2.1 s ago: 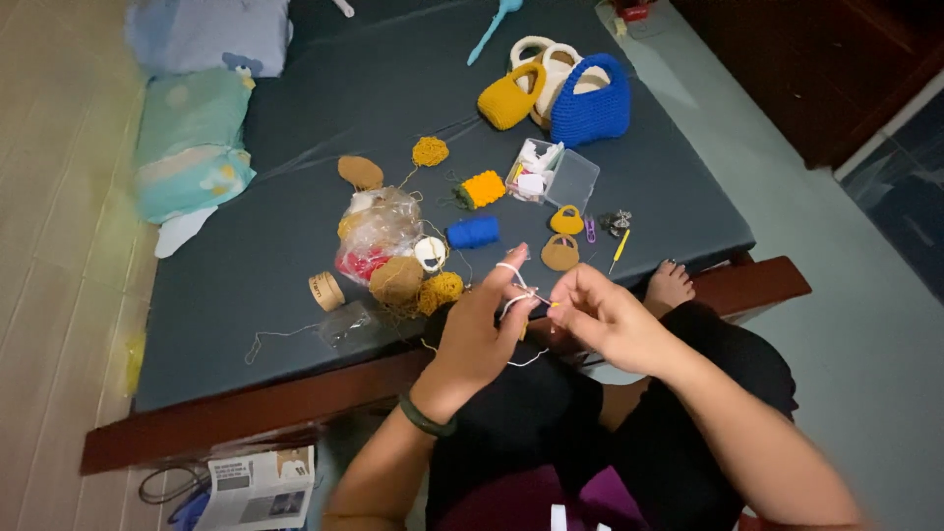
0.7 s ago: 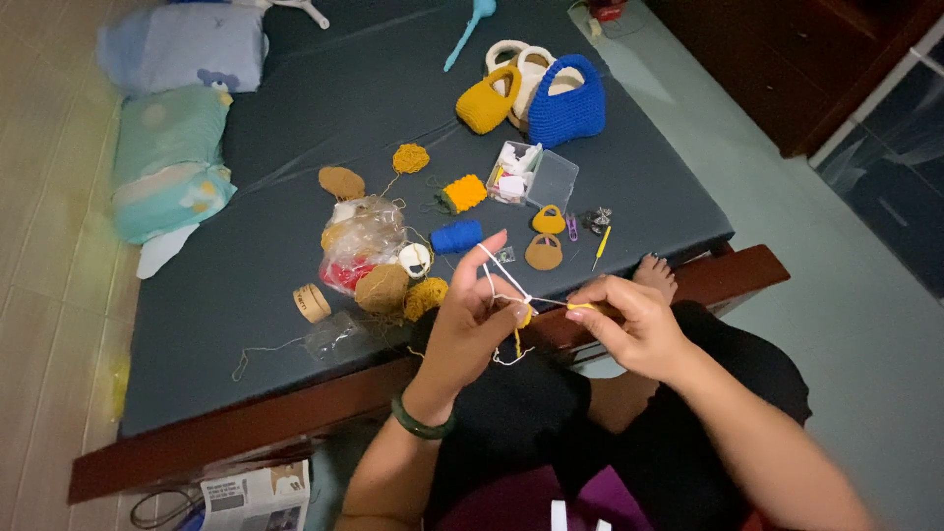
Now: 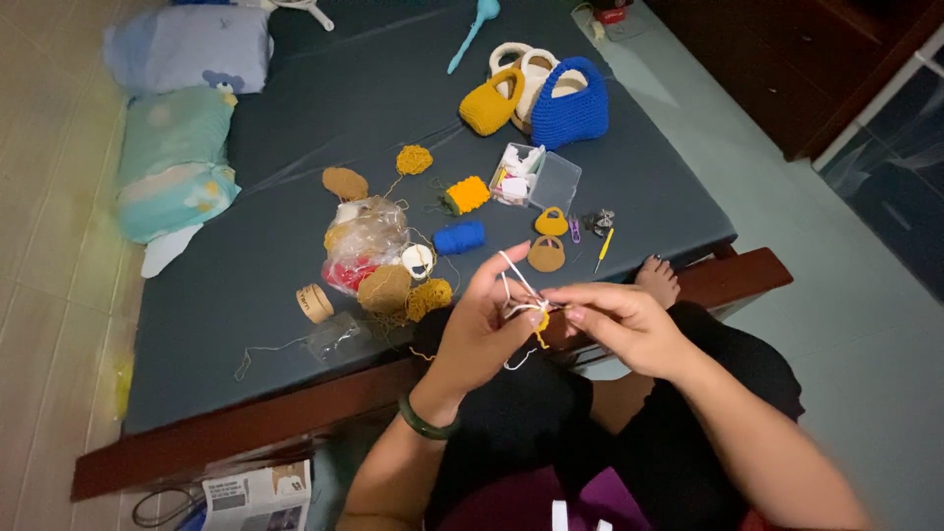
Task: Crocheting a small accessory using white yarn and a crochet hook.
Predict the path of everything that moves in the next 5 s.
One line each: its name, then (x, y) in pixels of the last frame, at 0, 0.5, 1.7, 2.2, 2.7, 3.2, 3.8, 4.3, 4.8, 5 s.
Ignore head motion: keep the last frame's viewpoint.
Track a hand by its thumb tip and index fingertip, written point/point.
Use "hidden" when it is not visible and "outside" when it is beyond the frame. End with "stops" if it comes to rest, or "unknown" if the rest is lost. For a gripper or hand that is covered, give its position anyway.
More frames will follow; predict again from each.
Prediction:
small yellow and white crochet piece with white yarn: (541, 317) (537, 314) (520, 322) (527, 322) (539, 315) (526, 318) (523, 316) (536, 318) (545, 313) (536, 316)
right hand: (569, 312)/(547, 298) (568, 314)/(545, 304) (562, 311)/(548, 307) (572, 315)/(547, 297) (565, 309)/(553, 270) (571, 315)/(568, 264) (575, 310)/(550, 282) (564, 310)/(537, 298) (568, 307)/(560, 275) (569, 310)/(565, 279)

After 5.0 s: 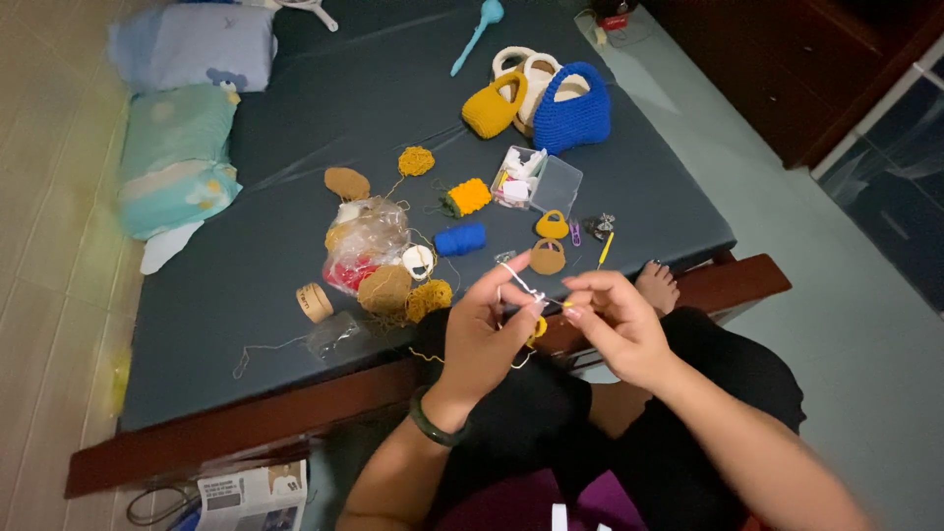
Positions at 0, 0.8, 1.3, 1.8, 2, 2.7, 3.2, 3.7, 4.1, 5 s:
left hand: (538, 310)/(525, 255) (525, 313)/(525, 266) (534, 313)/(537, 270) (541, 310)/(534, 263) (539, 313)/(532, 265) (525, 312)/(527, 265) (520, 312)/(532, 270) (539, 318)/(545, 275) stops
right hand: (572, 313)/(567, 282) (575, 318)/(557, 291) (568, 316)/(546, 302) (570, 312)/(561, 280) (568, 315)/(562, 279) (566, 309)/(559, 291) (571, 312)/(553, 293) stops

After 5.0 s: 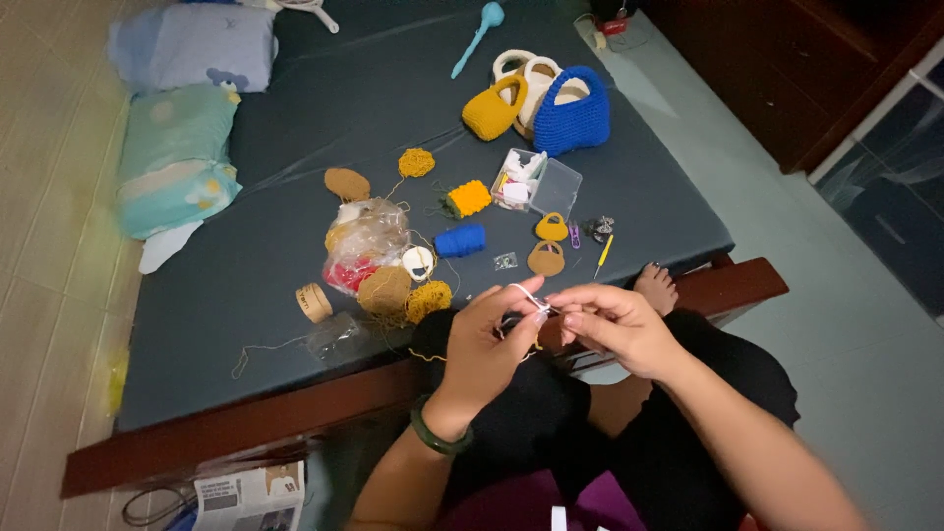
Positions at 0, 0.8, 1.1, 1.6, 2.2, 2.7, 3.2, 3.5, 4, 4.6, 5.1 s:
small yellow and white crochet piece with white yarn: (538, 322) (529, 329) (529, 333) (536, 322) (530, 331) (531, 324) (531, 317) (531, 317) (532, 315) (534, 309) (523, 307)
left hand: (545, 315)/(542, 278) (531, 309)/(549, 286) (544, 321)/(550, 286) (538, 319)/(539, 289) (534, 318)/(541, 291) (532, 322)/(538, 294) (529, 320)/(539, 310) (530, 320)/(539, 313) (531, 314)/(544, 305) (529, 315)/(539, 302) (519, 310)/(529, 303)
right hand: (570, 320)/(553, 301) (569, 317)/(548, 307) (567, 318)/(545, 310) (569, 319)/(546, 313) (575, 319)/(544, 313) (582, 318)/(548, 320) (586, 315)/(546, 311) (584, 316)/(546, 312) (582, 317)/(546, 312) (575, 316)/(546, 308) (571, 316)/(541, 304)

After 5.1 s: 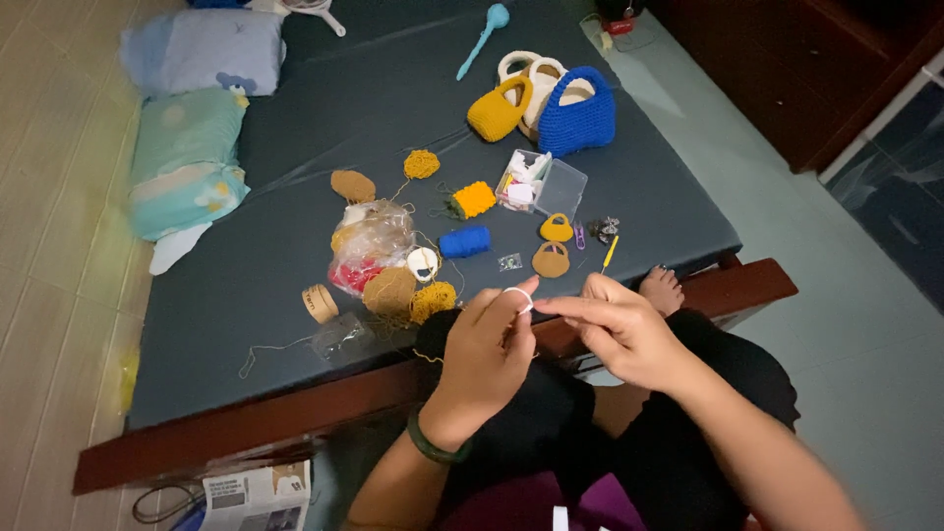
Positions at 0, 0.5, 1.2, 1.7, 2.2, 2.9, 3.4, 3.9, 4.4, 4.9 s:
left hand: (522, 310)/(532, 304) (527, 306)/(531, 303) (526, 306)/(529, 296) (527, 303)/(531, 296) (529, 310)/(525, 277) (522, 308)/(519, 276) (531, 309)/(528, 278) (531, 306)/(528, 293) (527, 297)/(525, 277) (538, 300)/(535, 285)

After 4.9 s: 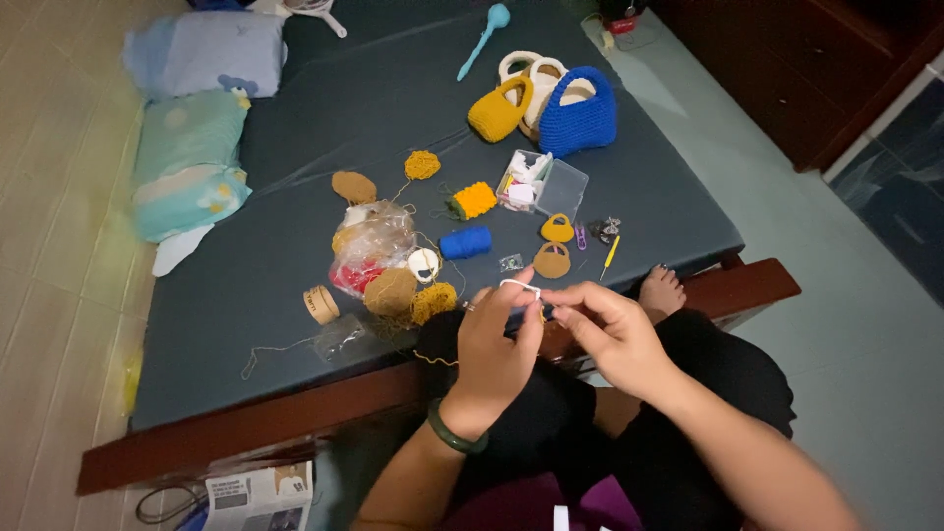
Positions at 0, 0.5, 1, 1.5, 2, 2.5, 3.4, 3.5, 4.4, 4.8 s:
small yellow and white crochet piece with white yarn: (540, 310) (538, 318) (530, 317) (525, 319) (525, 320) (525, 318) (533, 321) (532, 321) (520, 327) (524, 322)
left hand: (538, 301)/(535, 286) (537, 309)/(521, 265) (528, 310)/(517, 280) (522, 308)/(512, 277) (520, 308)/(513, 273) (518, 305)/(514, 269) (536, 324)/(532, 279) (537, 324)/(532, 277) (530, 319)/(531, 301) (529, 315)/(529, 312)
right hand: (558, 309)/(543, 298) (552, 314)/(540, 297) (558, 316)/(538, 296) (561, 318)/(538, 303) (561, 321)/(537, 304) (560, 320)/(536, 303) (563, 320)/(543, 296) (561, 323)/(544, 302) (582, 320)/(547, 318) (585, 319)/(547, 318)

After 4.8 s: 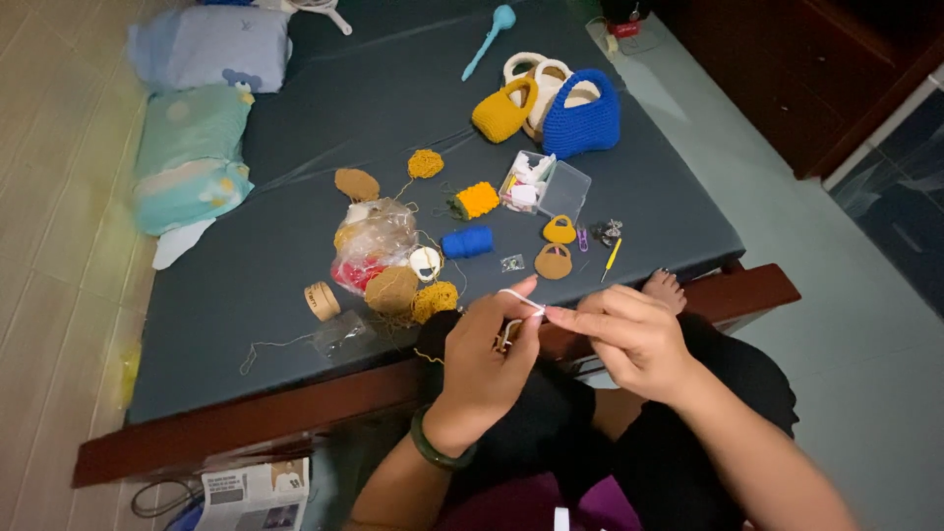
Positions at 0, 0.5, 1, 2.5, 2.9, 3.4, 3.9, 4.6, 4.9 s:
left hand: (536, 313)/(536, 310) (535, 308)/(531, 296) (539, 308)/(529, 280) (548, 312)/(529, 272) (552, 312)/(534, 272) (534, 298)/(525, 265) (535, 298)/(524, 262) (533, 301)/(524, 263) (530, 304)/(513, 272)

